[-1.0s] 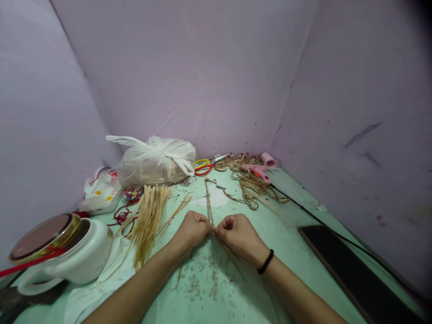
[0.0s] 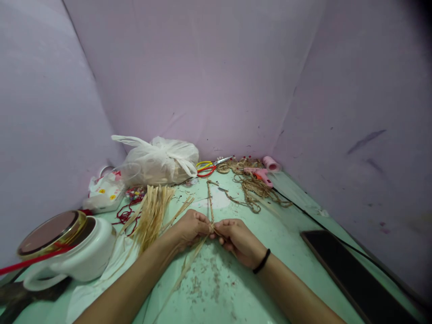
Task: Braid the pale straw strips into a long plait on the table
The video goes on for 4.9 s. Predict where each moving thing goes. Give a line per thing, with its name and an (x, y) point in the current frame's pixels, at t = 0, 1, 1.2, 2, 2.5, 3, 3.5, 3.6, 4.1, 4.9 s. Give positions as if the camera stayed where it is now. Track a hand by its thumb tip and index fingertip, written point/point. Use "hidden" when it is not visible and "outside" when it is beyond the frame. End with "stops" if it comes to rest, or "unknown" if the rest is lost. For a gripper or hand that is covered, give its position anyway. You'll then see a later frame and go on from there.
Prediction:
right hand: (213, 230)/(213, 234) (214, 233)/(215, 233) (213, 229)/(216, 232) (217, 234)/(218, 236) (222, 231)/(225, 234) (216, 232)/(218, 238) (216, 244)/(206, 248) (214, 247)/(206, 251) (217, 232)/(216, 225) (215, 231)/(213, 234)

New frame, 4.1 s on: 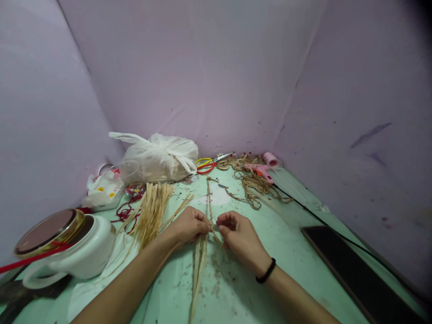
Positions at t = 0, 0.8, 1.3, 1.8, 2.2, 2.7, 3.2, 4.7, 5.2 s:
left hand: (212, 229)/(210, 231) (214, 229)/(209, 234) (214, 232)/(212, 238) (217, 230)/(212, 236) (215, 232)/(212, 238) (214, 232)/(214, 232) (208, 234)/(210, 235) (226, 256)/(225, 261) (217, 235)/(216, 241)
right hand: (217, 229)/(217, 222) (215, 228)/(214, 231) (213, 227)/(219, 235) (215, 231)/(217, 231) (218, 237)/(218, 231) (220, 234)/(221, 234) (216, 244)/(212, 253) (215, 233)/(219, 233) (215, 237)/(217, 237)

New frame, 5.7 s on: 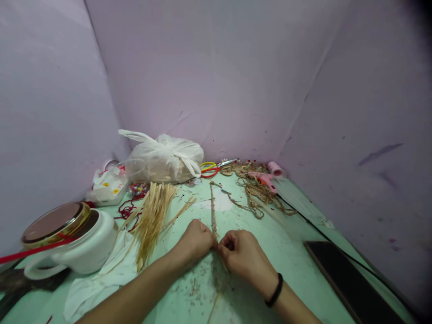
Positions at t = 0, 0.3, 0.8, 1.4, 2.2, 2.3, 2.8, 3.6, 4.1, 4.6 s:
right hand: (221, 248)/(220, 256) (222, 249)/(220, 256) (214, 255)/(211, 262) (213, 238)/(218, 239) (213, 241)/(217, 243) (213, 240)/(217, 245) (214, 246)/(217, 241) (219, 256)/(216, 263) (215, 243)/(218, 250) (214, 245)/(223, 252)

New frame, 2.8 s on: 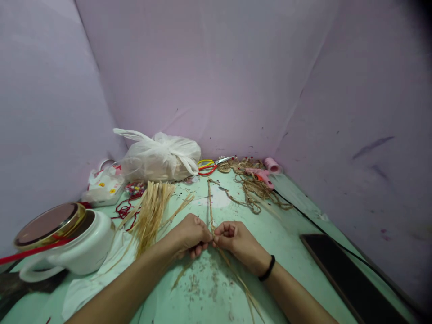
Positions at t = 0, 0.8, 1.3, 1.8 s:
left hand: (212, 241)/(211, 246) (214, 241)/(209, 243) (211, 243)/(211, 246) (179, 203)/(179, 207)
right hand: (213, 242)/(215, 237) (217, 252)/(215, 259) (213, 239)/(217, 245) (212, 241)/(222, 248)

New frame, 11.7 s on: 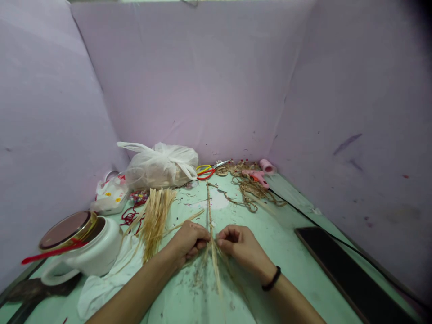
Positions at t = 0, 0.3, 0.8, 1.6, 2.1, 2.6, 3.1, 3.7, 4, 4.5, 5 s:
left hand: (210, 237)/(202, 242) (211, 238)/(204, 241) (212, 240)/(209, 244) (216, 241)/(213, 244) (216, 241)/(212, 245) (212, 244)/(210, 247) (212, 244)/(210, 249) (202, 246)/(202, 255) unknown
right hand: (219, 242)/(220, 241) (237, 306)/(234, 312) (217, 246)/(217, 250) (225, 231)/(220, 233) (220, 238)/(224, 249) (216, 258)/(211, 260) (208, 240)/(209, 246) (211, 240)/(211, 246) (209, 239)/(212, 244) (210, 238)/(213, 246) (216, 240)/(216, 247)

